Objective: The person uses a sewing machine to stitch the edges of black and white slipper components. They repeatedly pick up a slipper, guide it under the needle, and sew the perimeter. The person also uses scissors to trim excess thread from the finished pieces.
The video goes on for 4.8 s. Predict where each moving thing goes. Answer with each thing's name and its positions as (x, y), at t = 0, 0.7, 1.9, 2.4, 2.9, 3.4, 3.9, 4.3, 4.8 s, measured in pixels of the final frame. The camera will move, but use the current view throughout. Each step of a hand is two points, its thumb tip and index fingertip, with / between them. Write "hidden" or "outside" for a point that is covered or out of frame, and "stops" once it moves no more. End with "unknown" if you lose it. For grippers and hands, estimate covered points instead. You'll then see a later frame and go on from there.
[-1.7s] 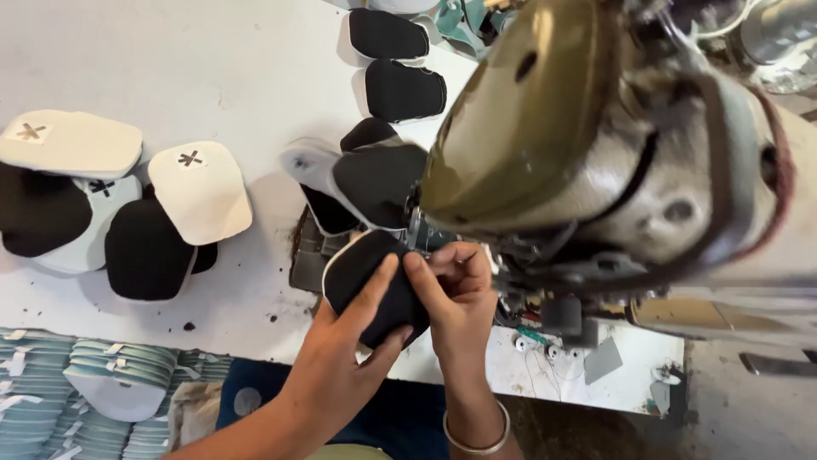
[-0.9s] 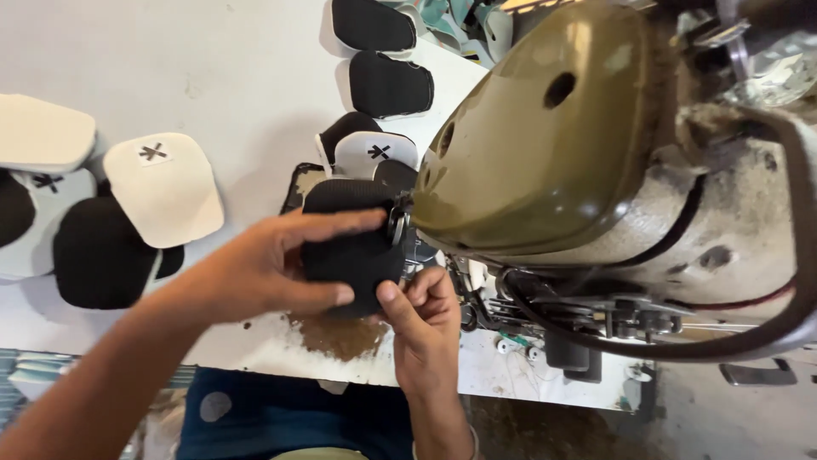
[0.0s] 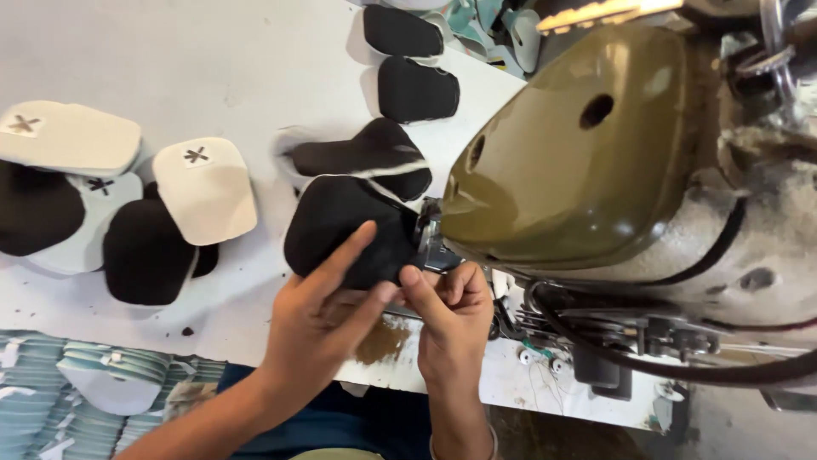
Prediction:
black and white slipper piece: (351, 230) (376, 245) (395, 197) stops
black and white slipper piece: (70, 138) (70, 138) (2, 144) outside outside outside outside outside outside
left hand: (385, 299)/(372, 231) (389, 312)/(382, 270) (27, 123)/outside (184, 423)/(185, 422) (328, 432)/(341, 380) (334, 449)/(341, 377) outside/(350, 392) (326, 457)/(336, 389) outside/(351, 403)
right hand: (414, 276)/(450, 298) (421, 275)/(453, 294) (576, 349)/(596, 347) (377, 392)/(332, 356) (384, 429)/(387, 381) outside/(399, 432) (386, 446)/(397, 441) (393, 452)/(406, 418) outside/(387, 459)

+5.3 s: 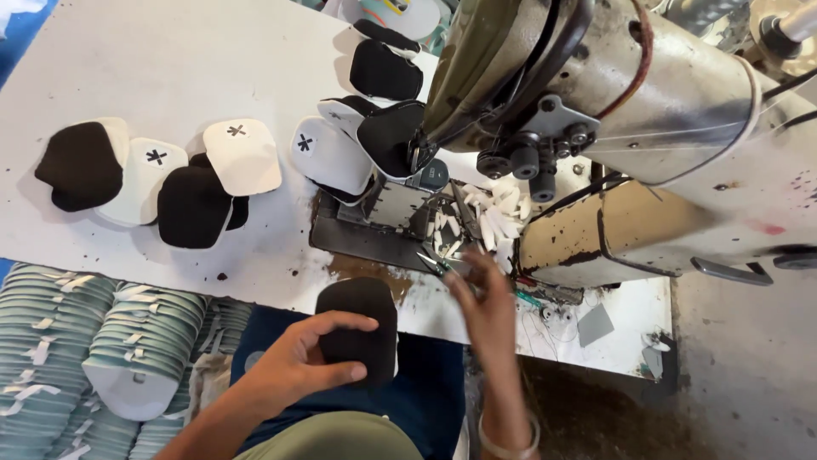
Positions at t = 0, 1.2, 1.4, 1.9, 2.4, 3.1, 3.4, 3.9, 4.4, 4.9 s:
black and white slipper piece: (357, 332) (368, 319) (376, 309) (385, 205) (375, 178) (380, 139) (370, 130) (363, 156) (370, 177) (377, 133)
left hand: (361, 373)/(373, 330) (380, 358)/(390, 312) (385, 348)/(397, 297) (409, 242)/(394, 179) (378, 215)/(393, 162) (384, 177)/(408, 124) (385, 170)/(385, 109) (352, 185)/(346, 159) (387, 225)/(383, 211) (394, 186)/(392, 163)
right hand: (447, 277)/(460, 256) (402, 327)/(414, 319) (414, 305)/(434, 299) (419, 204)/(445, 221) (401, 225)/(429, 234) (405, 197)/(432, 216) (413, 191)/(431, 214) (414, 193)/(437, 218) (411, 208)/(435, 226) (557, 238)/(613, 254)

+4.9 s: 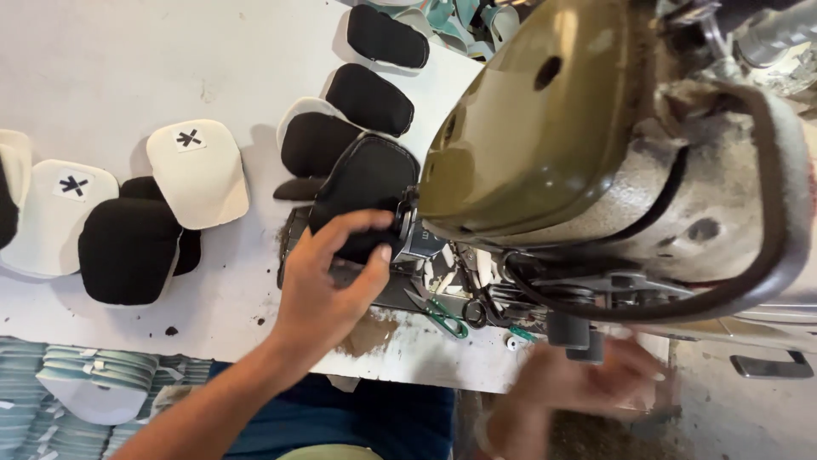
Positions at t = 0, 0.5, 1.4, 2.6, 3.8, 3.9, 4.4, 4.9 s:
black and white slipper piece: (364, 195) (372, 177) stops
black and white slipper piece: (198, 172) (198, 172) (366, 327) (335, 350) (342, 343) (346, 348) (359, 324) (355, 261)
left hand: (387, 254)/(384, 222) (285, 223)/(271, 188) (316, 429)/(316, 398) (326, 443)/(344, 392) (345, 434)/(349, 388) (354, 455)/(368, 407) (372, 404)/(384, 327) (373, 323)/(371, 236)
right hand: (586, 309)/(655, 337) (720, 375)/(787, 387) (392, 351)/(379, 341) (362, 457)/(364, 446) (375, 429)/(411, 385) (373, 434)/(409, 372) (404, 327)/(403, 305) (402, 267)/(430, 266)

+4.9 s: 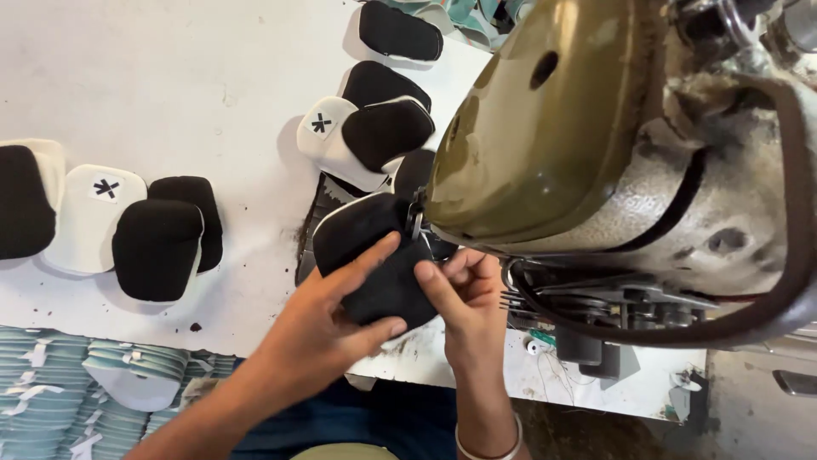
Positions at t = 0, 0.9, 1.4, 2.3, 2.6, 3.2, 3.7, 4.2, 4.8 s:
black and white slipper piece: (377, 262) (376, 190) (346, 209) (361, 231) (370, 211) (396, 170) (376, 175) stops
black and white slipper piece: (25, 201) (25, 201) (25, 201) (25, 201) (25, 201) (25, 201) (27, 182) (259, 324) (330, 386)
left hand: (397, 329)/(394, 241) (363, 244)/(401, 167) (349, 255)/(338, 205) (385, 297)/(376, 250) (399, 272)/(393, 220) (361, 240)/(371, 190) (39, 228)/outside (172, 371)/(166, 324) (271, 394)/(285, 356)
right hand: (425, 272)/(453, 270) (410, 251)/(443, 271) (413, 255)/(451, 271) (416, 263)/(448, 276) (437, 275)/(466, 274) unknown

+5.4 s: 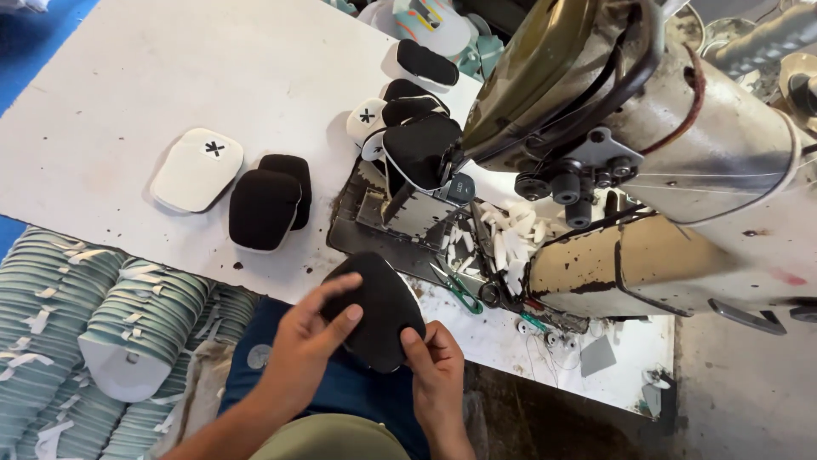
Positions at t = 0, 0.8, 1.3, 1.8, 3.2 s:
black and white slipper piece: (374, 310) (370, 315) (395, 283) (407, 221) (409, 145)
left hand: (356, 316)/(358, 282) (386, 354)/(392, 319) (414, 317)/(425, 261) (431, 251)/(425, 195) (415, 170)/(436, 134)
right hand: (411, 331)/(418, 351) (400, 360)/(425, 334) (438, 272)/(435, 264) (449, 204)/(472, 221) (434, 196)/(455, 215)

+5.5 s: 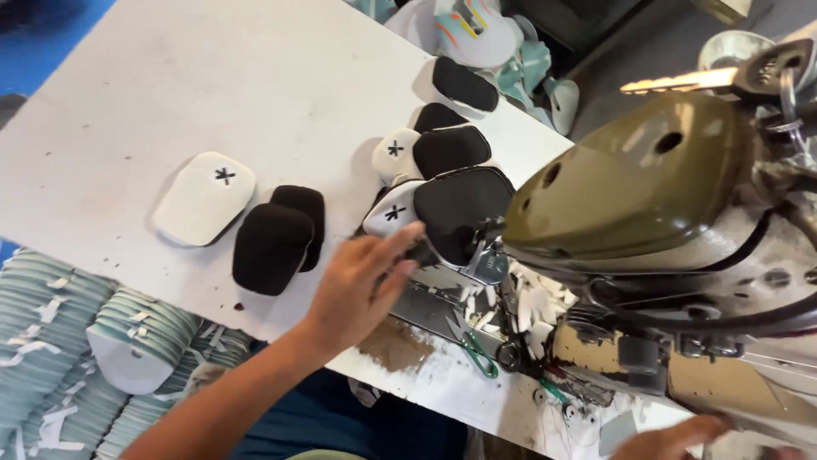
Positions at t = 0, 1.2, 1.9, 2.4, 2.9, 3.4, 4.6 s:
black and white slipper piece: (272, 248) (373, 379) (373, 375) (372, 366) (348, 359) (349, 354) (357, 405)
left hand: (410, 267)/(410, 222) (357, 431)/(388, 377) (358, 428)/(378, 365) (360, 420)/(380, 368) (351, 404)/(364, 372) (349, 386)/(361, 348) (368, 384)/(367, 375)
right hand: (661, 418)/(696, 426) (409, 415)/(403, 392) (398, 428)/(419, 388) (382, 430)/(372, 427) (421, 458)/outside (430, 402)/(433, 374) (404, 427)/(408, 422)

